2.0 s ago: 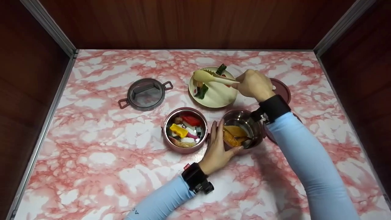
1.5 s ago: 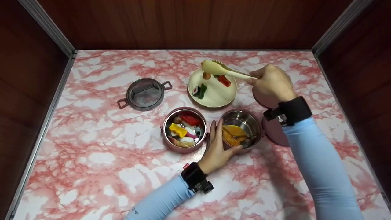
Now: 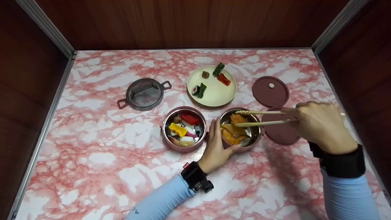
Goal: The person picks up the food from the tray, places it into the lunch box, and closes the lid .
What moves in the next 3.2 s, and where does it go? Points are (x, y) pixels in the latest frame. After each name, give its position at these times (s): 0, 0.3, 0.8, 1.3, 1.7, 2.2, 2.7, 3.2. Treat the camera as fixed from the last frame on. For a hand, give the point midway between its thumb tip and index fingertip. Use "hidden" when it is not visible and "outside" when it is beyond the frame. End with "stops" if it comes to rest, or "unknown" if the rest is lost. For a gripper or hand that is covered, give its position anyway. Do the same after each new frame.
pale yellow tongs: (282, 117) (285, 117) (286, 108) (266, 93) (242, 86) (227, 78) (231, 72) (275, 73)
right hand: (289, 113) (290, 114) (299, 109) (277, 93) (250, 83) (233, 79) (243, 70) (287, 69)

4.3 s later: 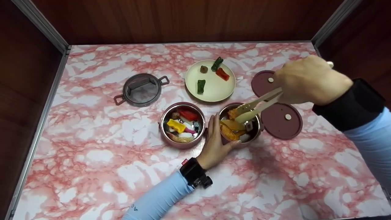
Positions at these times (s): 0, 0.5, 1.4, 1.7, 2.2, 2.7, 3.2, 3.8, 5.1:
pale yellow tongs: (274, 97) (275, 71) (254, 70) (253, 72) (251, 75) (248, 79) (247, 81) (261, 81) (279, 112)
right hand: (287, 94) (285, 72) (265, 72) (263, 73) (261, 74) (258, 83) (258, 82) (275, 82) (288, 108)

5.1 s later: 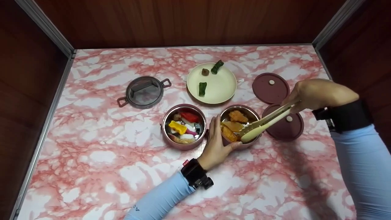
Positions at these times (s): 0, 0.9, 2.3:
pale yellow tongs: (280, 114) (262, 82) (240, 65)
right hand: (289, 110) (274, 83) (251, 64)

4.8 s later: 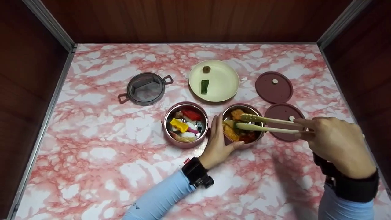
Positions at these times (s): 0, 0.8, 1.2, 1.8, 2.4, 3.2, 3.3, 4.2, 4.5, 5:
pale yellow tongs: (288, 127) (255, 97) (237, 90) (233, 86) (239, 85) (288, 137) (287, 138) (289, 127) (284, 119) (264, 82)
green pepper piece: (205, 87) (205, 87) (205, 87) (202, 89) (205, 80) (238, 129) stops
right hand: (299, 125) (268, 100) (248, 95) (245, 89) (252, 86) (305, 136) (303, 138) (308, 129) (302, 121) (276, 84)

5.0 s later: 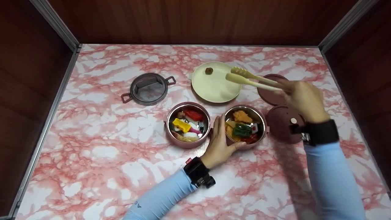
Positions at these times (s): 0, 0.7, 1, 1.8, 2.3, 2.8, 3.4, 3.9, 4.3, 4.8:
pale yellow tongs: (266, 84) (237, 71) (236, 72) (265, 95) (280, 124) (274, 124) (281, 118) (283, 103) (270, 97) (236, 79)
brown meatball: (209, 71) hidden hidden (223, 85) (234, 116) (229, 121) (230, 118) stops
right hand: (278, 85) (248, 72) (247, 74) (281, 96) (295, 123) (289, 123) (297, 118) (301, 108) (287, 99) (250, 78)

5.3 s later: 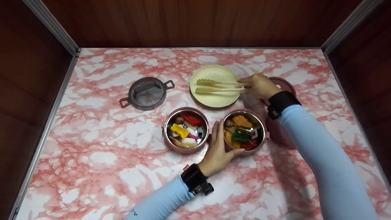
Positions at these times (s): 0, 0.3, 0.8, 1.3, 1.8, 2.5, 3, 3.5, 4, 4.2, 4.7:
round maroon lid: (277, 92) (277, 92) (277, 92) (277, 92) (277, 92) (277, 92) (278, 94) (303, 84) (292, 90) (268, 100) (211, 120)
right hand: (242, 86) (241, 86) (242, 86) (242, 86) (260, 69) (300, 93) (301, 93) (325, 81) (319, 89) (296, 94) (236, 105)

